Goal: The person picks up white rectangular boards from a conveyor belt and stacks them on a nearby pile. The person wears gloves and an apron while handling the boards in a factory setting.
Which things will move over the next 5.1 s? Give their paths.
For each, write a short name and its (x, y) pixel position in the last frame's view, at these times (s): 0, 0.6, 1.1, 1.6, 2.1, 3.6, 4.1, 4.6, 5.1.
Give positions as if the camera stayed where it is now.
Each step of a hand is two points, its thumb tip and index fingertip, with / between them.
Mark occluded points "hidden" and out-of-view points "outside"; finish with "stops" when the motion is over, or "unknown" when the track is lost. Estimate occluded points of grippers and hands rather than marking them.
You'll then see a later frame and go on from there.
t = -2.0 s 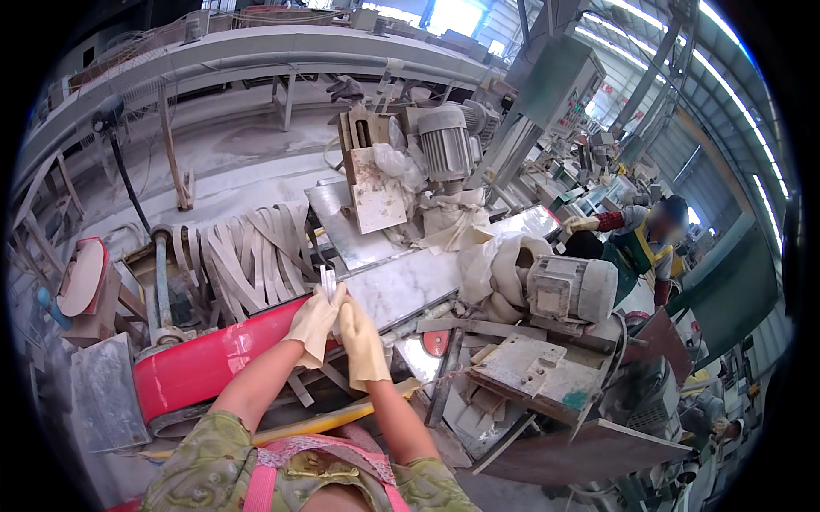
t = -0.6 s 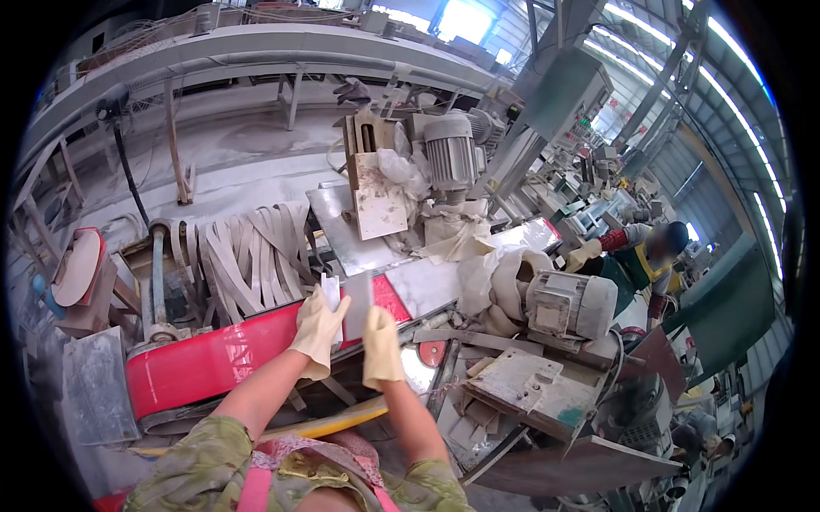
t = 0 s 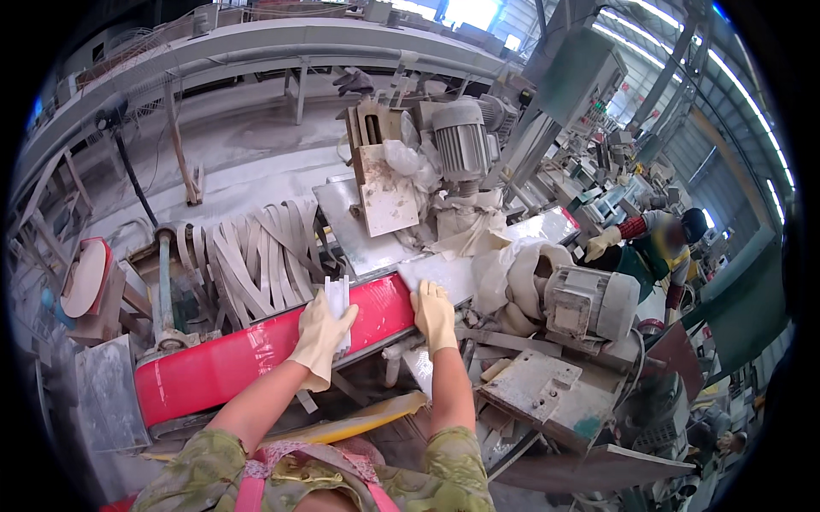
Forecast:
stack of white rectangular boards: (337, 301) (334, 303) (338, 304) (331, 304) (322, 315) (328, 301) (298, 340) (271, 344) (259, 349)
left hand: (356, 308)/(323, 294) (352, 313)/(320, 290) (355, 314)/(323, 287) (351, 316)/(310, 287) (339, 328)/(299, 291) (354, 320)/(306, 290) (285, 368)/(298, 313) (257, 360)/(219, 328) (232, 352)/(226, 331)
right hand: (415, 294)/(425, 283) (393, 289)/(413, 268) (450, 274)/(447, 282) (364, 326)/(366, 306) (433, 273)/(458, 258) (315, 354)/(350, 321) (244, 374)/(263, 360) (326, 316)/(314, 305) (289, 332)/(294, 315)

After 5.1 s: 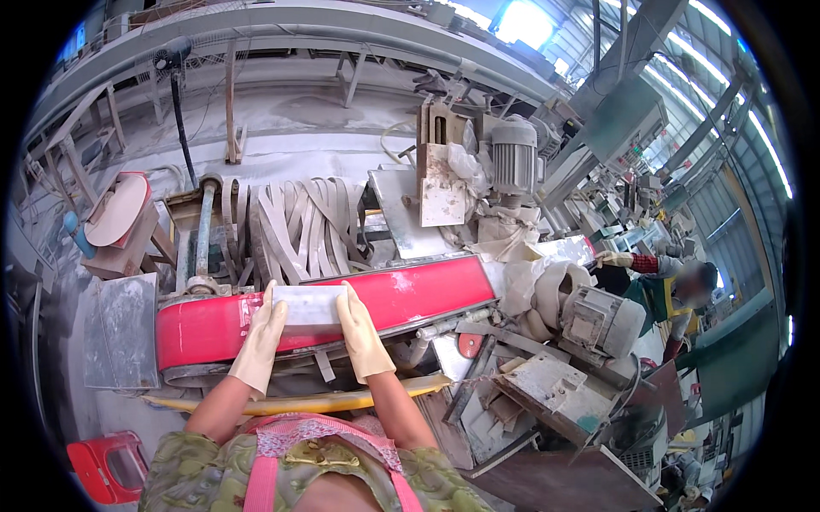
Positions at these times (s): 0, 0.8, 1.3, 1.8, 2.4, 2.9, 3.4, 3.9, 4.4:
stack of white rectangular boards: (307, 308) (314, 309) (312, 310) (338, 304) (308, 290) (294, 510) outside outside outside
left hand: (282, 306)/(274, 286) (310, 336)/(309, 269) (310, 339)/(301, 294) (338, 325)/(328, 311) (319, 313)/(331, 291) outside/(307, 511) outside outside outside
right hand: (345, 297)/(347, 283) (336, 299)/(339, 284) (328, 303)/(332, 288) (350, 311)/(368, 303) outside outside unknown

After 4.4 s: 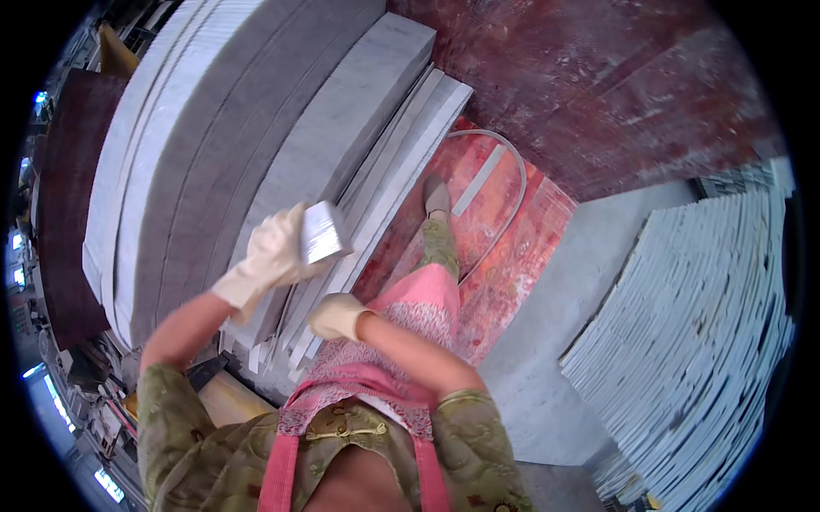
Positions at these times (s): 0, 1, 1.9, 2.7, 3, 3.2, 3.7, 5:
stack of white rectangular boards: (324, 233) (458, 89) (464, 84) (453, 76) stops
left hand: (319, 261)/(304, 207) (446, 94)/(467, 75) (457, 91)/(471, 74) (394, 117)/(413, 108) (398, 119)/(411, 111) (401, 118)/(411, 111) (402, 118)/(406, 109) (398, 106)/(401, 98)
right hand: (328, 327)/(328, 328) (324, 219)/(318, 229) (342, 196)/(336, 203) (313, 270)/(301, 270) (310, 294)/(300, 295) (317, 277)/(305, 277) (314, 250)/(305, 263) (313, 241)/(327, 258)

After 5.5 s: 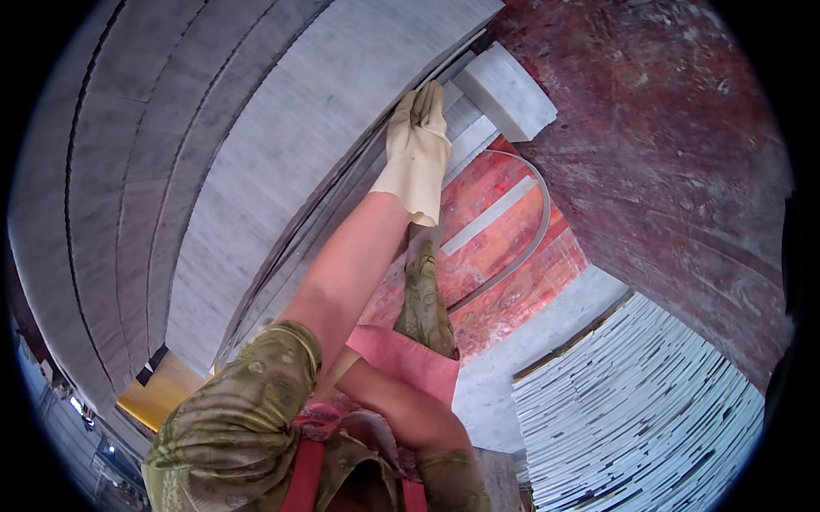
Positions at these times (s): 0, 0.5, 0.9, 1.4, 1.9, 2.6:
stack of white rectangular boards: (506, 92) (506, 92) (492, 80) (502, 85) stops
left hand: (405, 101)/(412, 89) (411, 110)/(417, 95) (420, 112)/(411, 118) (406, 95)/(415, 96) (421, 129)/(424, 129) (385, 162)/(412, 150)
right hand: (267, 321)/(271, 322) (574, 163)/(558, 153) (528, 106)/(530, 102) (432, 223)/(423, 232) (291, 347)/(300, 356) (283, 347)/(281, 336)

